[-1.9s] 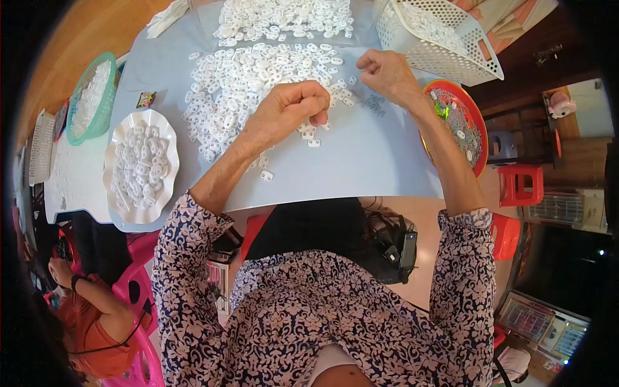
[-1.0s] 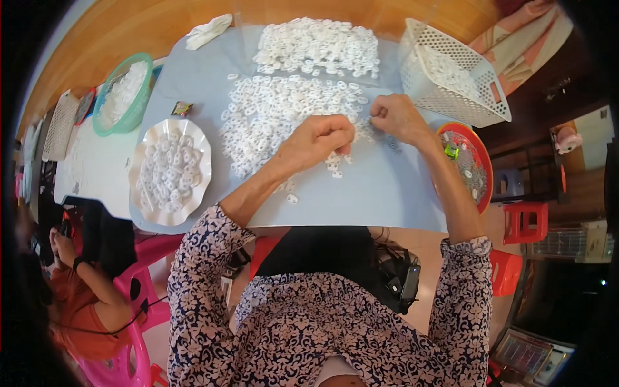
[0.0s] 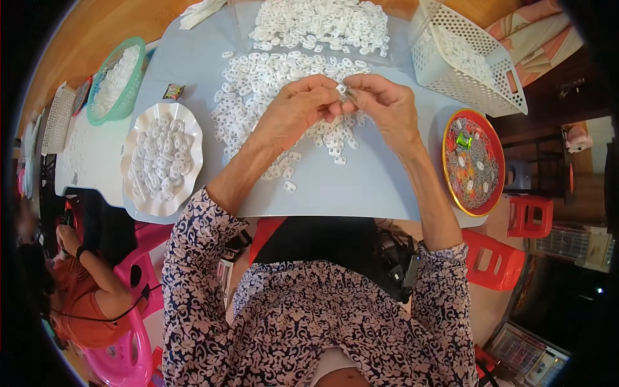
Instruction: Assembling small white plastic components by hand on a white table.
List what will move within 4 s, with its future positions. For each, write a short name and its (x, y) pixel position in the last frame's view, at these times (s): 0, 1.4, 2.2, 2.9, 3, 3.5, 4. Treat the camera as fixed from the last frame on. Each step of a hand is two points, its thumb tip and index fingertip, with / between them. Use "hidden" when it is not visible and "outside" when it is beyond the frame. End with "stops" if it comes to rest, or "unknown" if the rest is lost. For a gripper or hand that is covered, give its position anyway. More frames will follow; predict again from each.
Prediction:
white plastic two-hole piece: (341, 89) (339, 89) (343, 92) (342, 95) (344, 96) (347, 94) (365, 83)
left hand: (332, 90)/(338, 95) (336, 96)/(342, 103) (338, 101)/(341, 109) (337, 102)/(341, 112) (340, 107)/(340, 115) (343, 102)/(346, 111) (296, 60)/(299, 63)
right hand: (352, 92)/(346, 85) (354, 91)/(352, 79) (355, 91)/(351, 90) (362, 86)/(354, 88) (359, 92)/(352, 93) (358, 90)/(355, 97) (369, 81)/(364, 81)

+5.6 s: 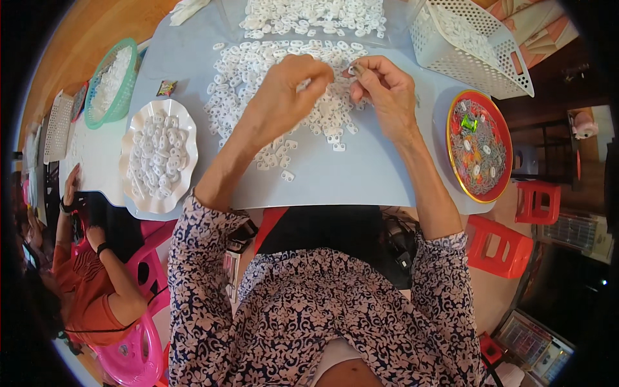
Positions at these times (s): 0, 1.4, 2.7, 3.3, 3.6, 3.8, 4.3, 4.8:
white plastic two-hole piece: (352, 71) (343, 79) (337, 88) (335, 92) (335, 90) (335, 89) (337, 81) (337, 76)
right hand: (357, 71)/(350, 69) (348, 79)/(341, 74) (345, 87)/(339, 71) (343, 90)/(338, 73) (343, 89)/(338, 73) (342, 89)/(338, 74) (345, 86)/(341, 69) (348, 83)/(345, 66)

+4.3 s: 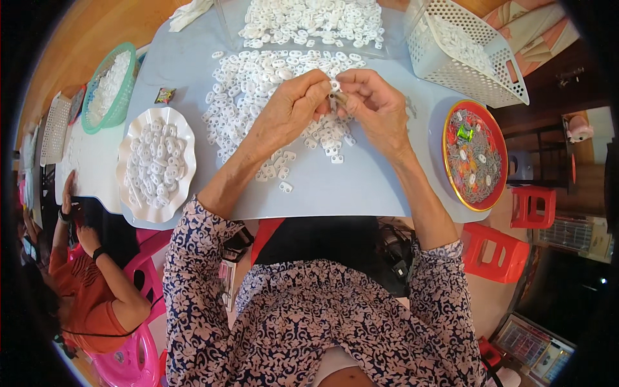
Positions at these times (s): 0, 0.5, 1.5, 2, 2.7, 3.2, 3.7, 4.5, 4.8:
white plastic oval cover: (335, 85) (335, 82) (334, 89) (337, 93) (334, 84) (335, 85) (335, 89) (335, 96) (337, 101)
left hand: (325, 86)/(329, 100) (326, 86)/(329, 97) (323, 85)/(320, 105) (327, 89)/(323, 105) (325, 87)/(323, 95) (324, 85)/(320, 103) (324, 85)/(320, 104) (324, 91)/(319, 111) (325, 96)/(321, 114)
right hand: (343, 97)/(339, 80) (345, 94)/(343, 77) (330, 108)/(333, 82) (329, 107)/(335, 86) (340, 97)/(338, 78) (337, 100)/(337, 78) (329, 108)/(332, 82) (330, 110)/(336, 93) (328, 110)/(339, 98)

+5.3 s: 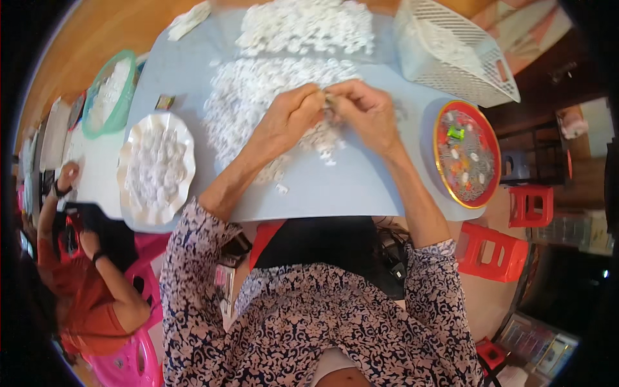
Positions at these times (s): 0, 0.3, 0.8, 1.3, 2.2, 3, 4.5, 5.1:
white plastic two-hole piece: hidden hidden hidden hidden (310, 87) (313, 101) (315, 104) (308, 95)
left hand: (319, 103)/(315, 117) (313, 106)/(312, 117) (282, 76)/(291, 86) (299, 85)/(304, 93) (308, 92)/(315, 95) (311, 107)/(313, 111) (314, 110)/(316, 113) (305, 100)/(311, 106)
right hand: (330, 102)/(323, 99) (329, 99)/(326, 95) (399, 50)/(398, 48) (341, 90)/(340, 84) (319, 84)/(317, 89) (365, 68)/(362, 65) (363, 96)/(364, 95) (330, 96)/(325, 89)

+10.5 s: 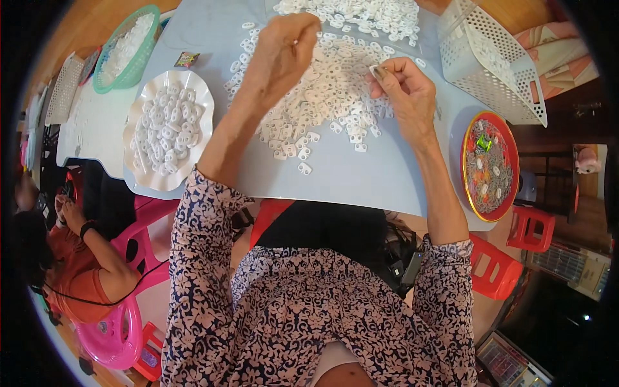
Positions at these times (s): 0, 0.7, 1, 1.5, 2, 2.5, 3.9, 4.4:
white plastic oval cover: hidden hidden hidden (348, 60) (363, 69) (378, 85) (373, 74) (368, 58)
left hand: (316, 36)/(319, 30) (318, 58)/(321, 54) (327, 58)/(330, 57) (345, 49)/(349, 42) (359, 58)/(364, 58) (373, 73)/(376, 79) (374, 78)/(376, 84) (355, 55)/(363, 66)
right hand: (378, 72)/(374, 72) (375, 76)/(374, 75) (373, 76)/(372, 76) (374, 72)/(364, 70) (388, 67)/(377, 66) (386, 65)/(381, 66) (389, 64)/(380, 65) (379, 73)/(378, 61)

